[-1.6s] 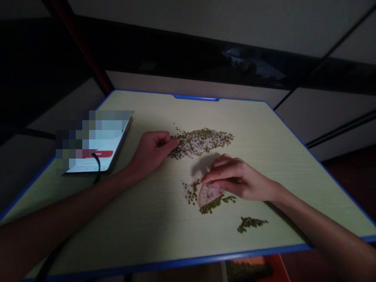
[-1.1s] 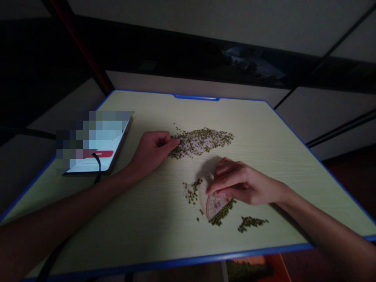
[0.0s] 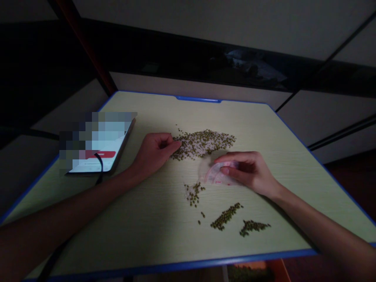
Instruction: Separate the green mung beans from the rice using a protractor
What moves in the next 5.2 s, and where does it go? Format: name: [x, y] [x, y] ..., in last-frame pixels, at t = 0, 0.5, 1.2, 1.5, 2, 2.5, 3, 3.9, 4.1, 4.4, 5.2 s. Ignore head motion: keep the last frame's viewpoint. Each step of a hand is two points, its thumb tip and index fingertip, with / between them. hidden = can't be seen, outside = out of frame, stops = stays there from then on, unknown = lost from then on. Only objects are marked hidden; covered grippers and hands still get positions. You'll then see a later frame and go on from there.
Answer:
clear pink plastic protractor: [223, 174] [220, 178] [223, 176] [222, 179] [222, 179] [219, 177] [217, 175] [217, 178] [217, 181] [215, 183] [210, 195]
right hand: [222, 172]/[214, 168] [221, 174]/[213, 172] [221, 174]/[214, 171] [221, 176]/[213, 175] [221, 175]/[213, 173] [219, 173]/[211, 169] [217, 171]/[208, 168] [218, 174]/[208, 173] [218, 177]/[209, 175] [216, 177]/[206, 177] [213, 188]/[201, 190]

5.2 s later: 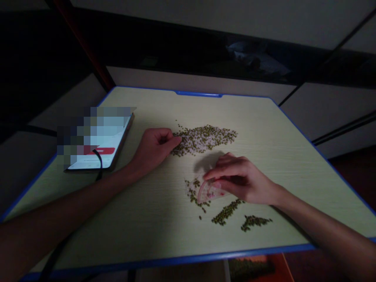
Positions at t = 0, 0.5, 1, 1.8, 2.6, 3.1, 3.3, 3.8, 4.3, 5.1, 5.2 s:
clear pink plastic protractor: [211, 190] [218, 174] [217, 176] [218, 172] [214, 171] [214, 181] [214, 184] [214, 184] [211, 183] [204, 187] [202, 187]
right hand: [214, 183]/[202, 186] [219, 170]/[210, 168] [217, 173]/[207, 169] [218, 169]/[209, 164] [213, 169]/[205, 165] [214, 177]/[205, 176] [215, 180]/[205, 181] [214, 179]/[204, 179] [213, 177]/[202, 176] [207, 182]/[198, 181] [207, 181]/[198, 181]

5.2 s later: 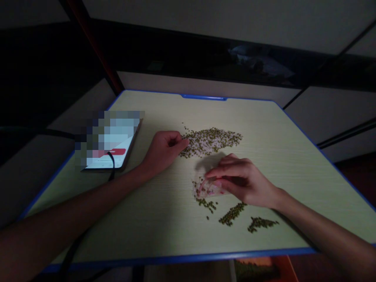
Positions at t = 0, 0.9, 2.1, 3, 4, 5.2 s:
clear pink plastic protractor: [210, 188] [207, 202] [218, 171] [211, 174] [213, 165] [200, 170]
right hand: [214, 182]/[205, 181] [212, 196]/[199, 198] [217, 167]/[213, 160] [209, 169]/[208, 166] [219, 167]/[207, 164] [205, 176]/[193, 171]

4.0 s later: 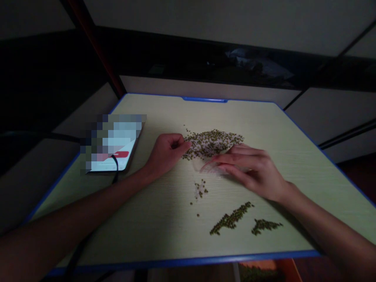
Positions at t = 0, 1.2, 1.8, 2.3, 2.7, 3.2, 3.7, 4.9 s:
clear pink plastic protractor: [216, 167] [203, 172] [206, 183] [214, 187] [231, 182] [233, 185] [233, 188] [231, 190]
right hand: [222, 169]/[210, 166] [208, 177]/[196, 173] [217, 184]/[206, 180] [224, 187]/[215, 184] [240, 181]/[231, 180] [237, 183]/[226, 181] [237, 190]/[228, 187] [236, 190]/[227, 189]

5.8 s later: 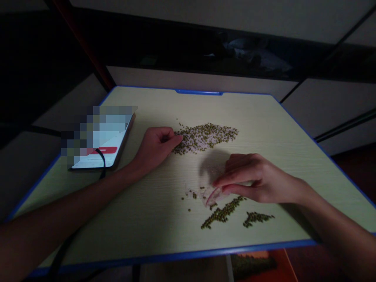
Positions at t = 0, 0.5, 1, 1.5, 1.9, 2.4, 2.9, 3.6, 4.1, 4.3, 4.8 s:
clear pink plastic protractor: [218, 193] [221, 187] [218, 190] [222, 184] [221, 182] [220, 182] [224, 173] [220, 171] [213, 177] [214, 179] [218, 184]
right hand: [223, 195]/[213, 196] [227, 186]/[216, 186] [224, 187]/[213, 190] [225, 182]/[214, 180] [223, 179]/[213, 177] [222, 180]/[213, 178] [226, 170]/[215, 168] [223, 169]/[211, 166] [218, 175]/[205, 174] [220, 177]/[206, 176] [223, 182]/[211, 185]

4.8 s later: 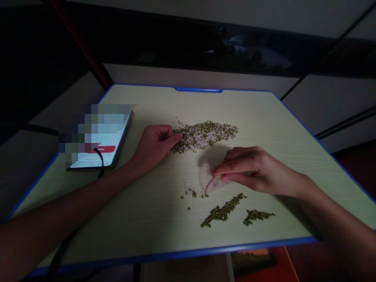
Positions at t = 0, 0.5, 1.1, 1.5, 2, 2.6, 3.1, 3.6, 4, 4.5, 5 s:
clear pink plastic protractor: [217, 183] [217, 186] [214, 184] [216, 189] [211, 192] [210, 184] [206, 181] [206, 184] [206, 186] [200, 194] [205, 182]
right hand: [223, 180]/[210, 184] [222, 184]/[210, 184] [219, 182]/[206, 183] [222, 189]/[209, 190] [218, 189]/[203, 191] [216, 179]/[202, 178] [213, 178]/[200, 175] [214, 179]/[199, 179] [212, 182]/[199, 181] [208, 190]/[194, 191] [212, 177]/[200, 176]

